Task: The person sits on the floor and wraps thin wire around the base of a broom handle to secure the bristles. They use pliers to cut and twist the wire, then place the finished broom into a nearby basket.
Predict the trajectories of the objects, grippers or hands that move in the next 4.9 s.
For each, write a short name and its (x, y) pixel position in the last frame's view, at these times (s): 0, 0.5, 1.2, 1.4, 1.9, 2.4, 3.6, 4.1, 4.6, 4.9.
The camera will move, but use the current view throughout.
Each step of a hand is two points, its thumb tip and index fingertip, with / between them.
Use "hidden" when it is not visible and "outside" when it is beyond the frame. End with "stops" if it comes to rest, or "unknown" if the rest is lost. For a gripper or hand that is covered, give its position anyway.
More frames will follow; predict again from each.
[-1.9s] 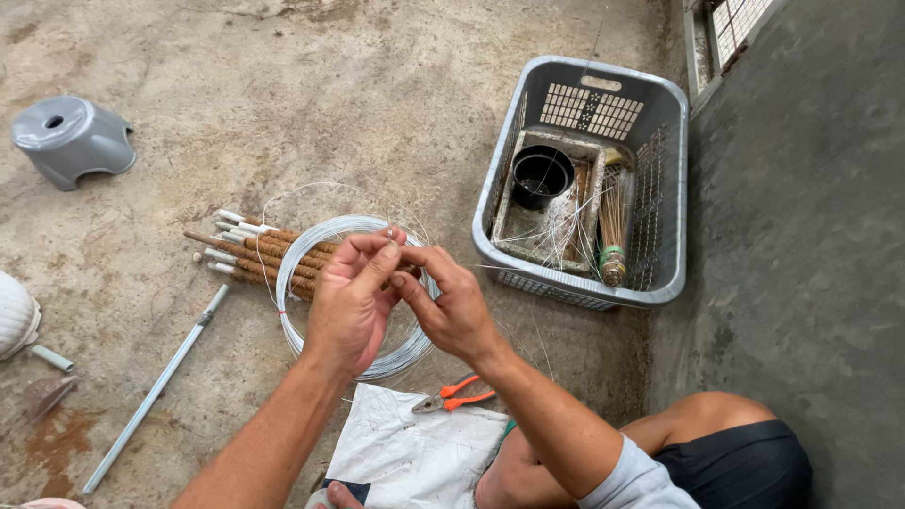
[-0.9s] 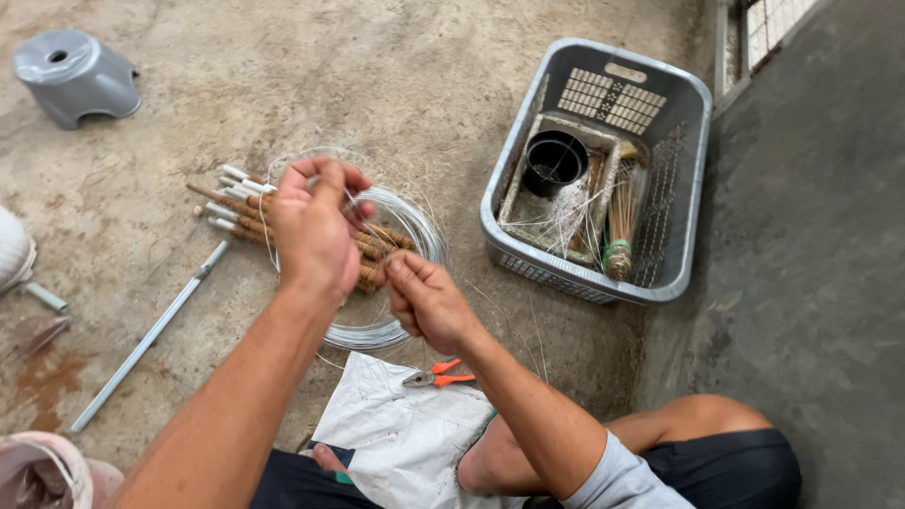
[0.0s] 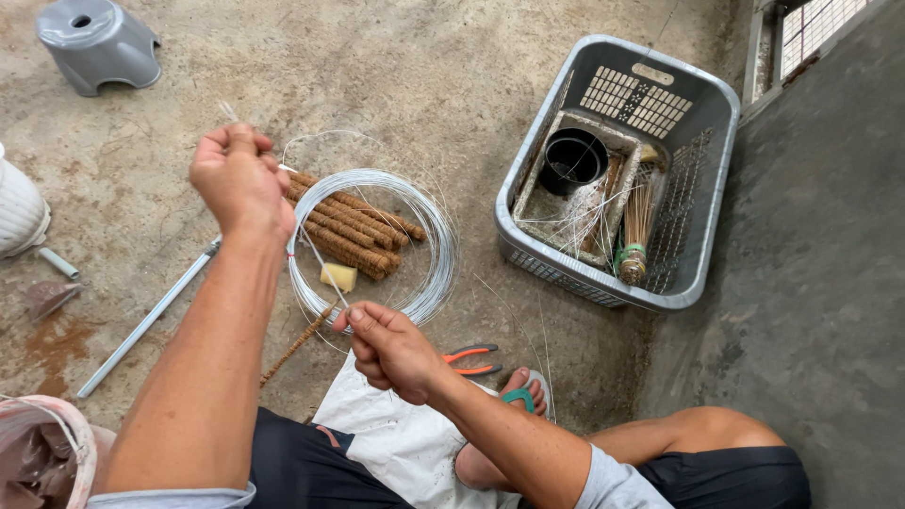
short folded piece of thin wire: (297, 226) (248, 224) (615, 169) (709, 155) (610, 200) hidden hidden hidden hidden hidden
brown fibre-wrapped stick: (290, 351) (290, 351) (290, 351) (290, 351) (290, 351) (290, 351) (304, 351) (259, 329) (248, 338) (230, 343)
left hand: (239, 118)/(247, 127) (173, 119)/(169, 121) (310, 179)/(292, 158) (361, 246)/(355, 223) (371, 286)/(363, 268) (347, 281)/(335, 263) (324, 361)/(338, 351) (236, 298)/(262, 299) (245, 289)/(266, 304) (254, 295)/(268, 312)
right hand: (356, 309)/(339, 329) (334, 330)/(318, 352) (541, 186)/(523, 183) (653, 193)/(633, 185) (603, 205)/(592, 217) (591, 189)/(604, 184) (356, 370)/(355, 341) (336, 373)/(337, 361) (370, 228)/(366, 216) (378, 224)/(374, 217)

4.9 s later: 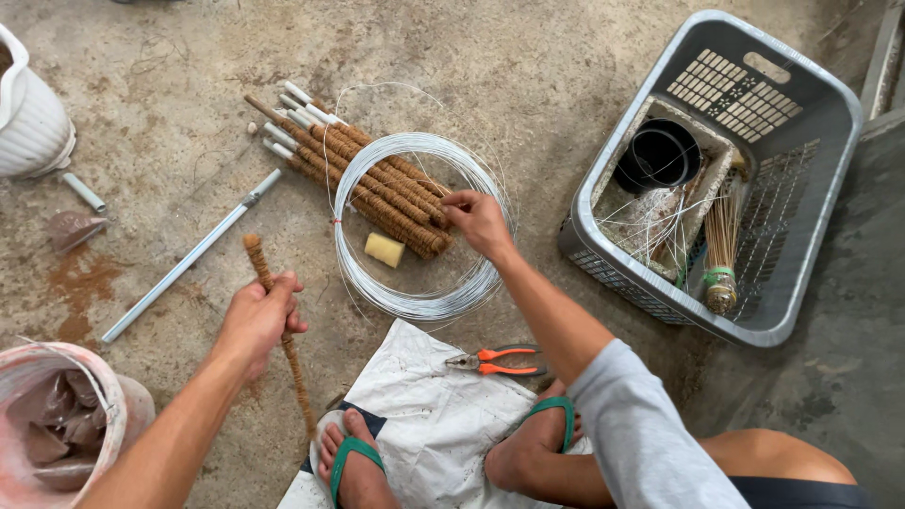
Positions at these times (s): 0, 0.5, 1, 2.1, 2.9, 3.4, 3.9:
coil of silver wire: (420, 226) (420, 226) (420, 226) (486, 237) (477, 223) (440, 213) (438, 209)
brown fibre-wrapped stick: (284, 332) (300, 295) (332, 240) (535, 248) (515, 236) (442, 193) (440, 196)
left hand: (296, 262)/(308, 281) (346, 223)/(335, 233) (359, 208)/(337, 219) (528, 184)/(494, 214) (496, 174)/(492, 200) (450, 149)/(445, 175) (453, 161)/(449, 187)
right hand: (435, 199)/(430, 190) (450, 202)/(436, 190) (447, 222)/(440, 201) (652, 222)/(636, 237) (619, 240)/(603, 236) (640, 214)/(621, 202) (604, 232)/(586, 223)

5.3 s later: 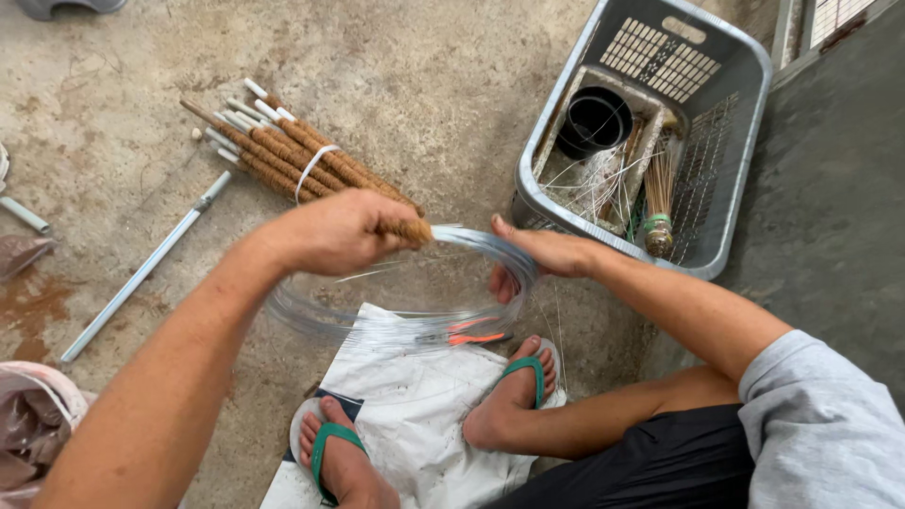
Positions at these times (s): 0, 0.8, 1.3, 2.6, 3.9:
coil of silver wire: (400, 287) (331, 187) (224, 125) (362, 160) (387, 186)
brown fibre-wrapped stick: (396, 228) (181, 86) (77, 135) (222, 83) (304, 116)
left hand: (409, 246)/(424, 244) (296, 93)/(305, 106) outside/(181, 2) (299, 44)/(343, 75) (372, 85)/(405, 83)
right hand: (482, 209)/(480, 292) (589, 151)/(586, 132) (636, 116)/(626, 123) (674, 105)/(746, 40) (477, 251)/(463, 221)

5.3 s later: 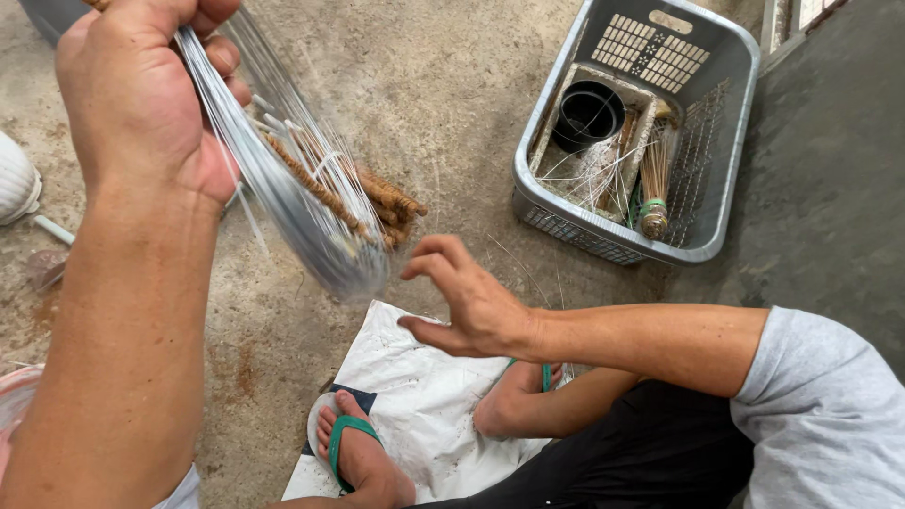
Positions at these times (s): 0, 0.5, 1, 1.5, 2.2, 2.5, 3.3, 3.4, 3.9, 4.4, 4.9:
coil of silver wire: (290, 156) (252, 137) (244, 148) (236, 160) (205, 161) (181, 166) (144, 152) (156, 142) (271, 135) (349, 145) (406, 167)
brown fibre-wrapped stick: (262, 134) (215, 117) (194, 130) (170, 144) (105, 151) (94, 174) (44, 165) (41, 149) (146, 116) (237, 115) (311, 117)
right hand: (406, 328)/(399, 278) (424, 266)/(424, 290) (519, 150)/(499, 157) (517, 201)/(498, 188) (497, 283)/(441, 254) (495, 261)/(461, 227) (516, 255)/(484, 224) (504, 280)/(471, 249) (483, 344)/(439, 297) (435, 362)/(409, 317) (364, 296)/(369, 249)

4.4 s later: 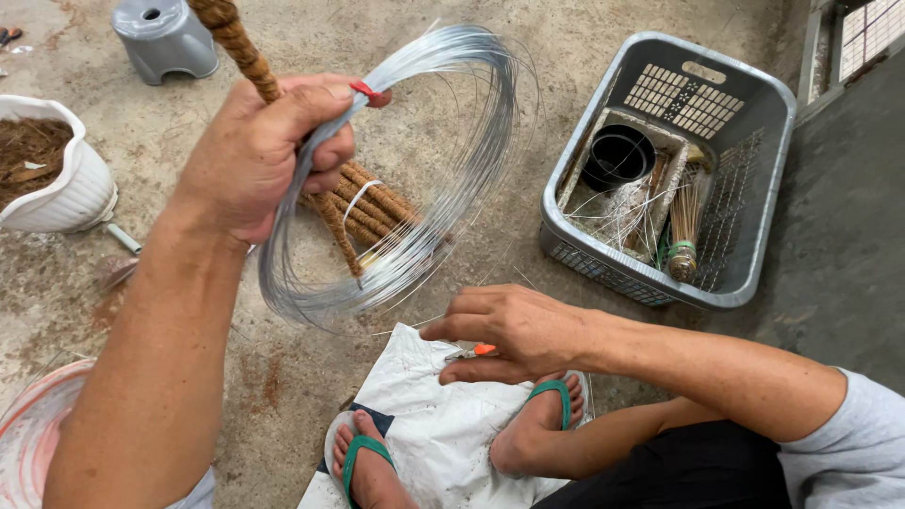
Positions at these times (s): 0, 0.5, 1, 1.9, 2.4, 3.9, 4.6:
coil of silver wire: (387, 174) (437, 196) (432, 188) (420, 182) (404, 170) (379, 167) (347, 157)
brown fibre-wrapped stick: (294, 144) (357, 148) (360, 145) (345, 152) (324, 149) (285, 159) (270, 146)
left hand: (337, 95)/(370, 104) (393, 120)/(434, 116) (396, 115)/(431, 107) (385, 110)/(415, 103) (363, 92)/(391, 85) (325, 54)/(341, 77) (317, 47)/(333, 56)
right hand: (451, 383)/(430, 338) (389, 312)/(397, 269) (359, 318)/(366, 300) (349, 390)/(341, 369) (343, 423)/(324, 400) (443, 360)/(459, 345) (508, 326)/(513, 322)

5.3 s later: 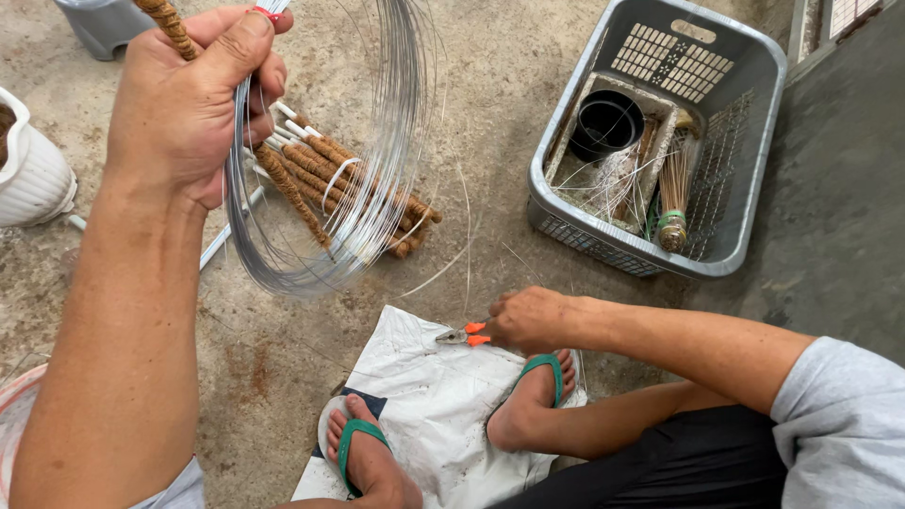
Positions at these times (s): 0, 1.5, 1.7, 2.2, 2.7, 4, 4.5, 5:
coil of silver wire: (328, 130) (288, 221) (291, 255) (312, 270) (309, 269) (297, 228) (327, 267) (333, 272)
brown fibre-wrapped stick: (243, 120) (217, 264) (246, 306) (286, 334) (273, 329) (168, 232) (165, 233) (240, 233)
left hand: outside/(300, 10) (152, 152)/(186, 145) (160, 228)/(184, 221) (205, 312)/(237, 303) (189, 312)/(220, 298) (72, 80)/(89, 110) (74, 77)/(87, 103) (262, 95)/(268, 133)
right hand: (486, 346)/(470, 334) (506, 283)/(512, 277) (498, 287)/(496, 280) (513, 268)/(501, 264) (526, 258)/(518, 259) (529, 253)/(519, 252) (502, 273)/(488, 267) (499, 265)/(482, 257)

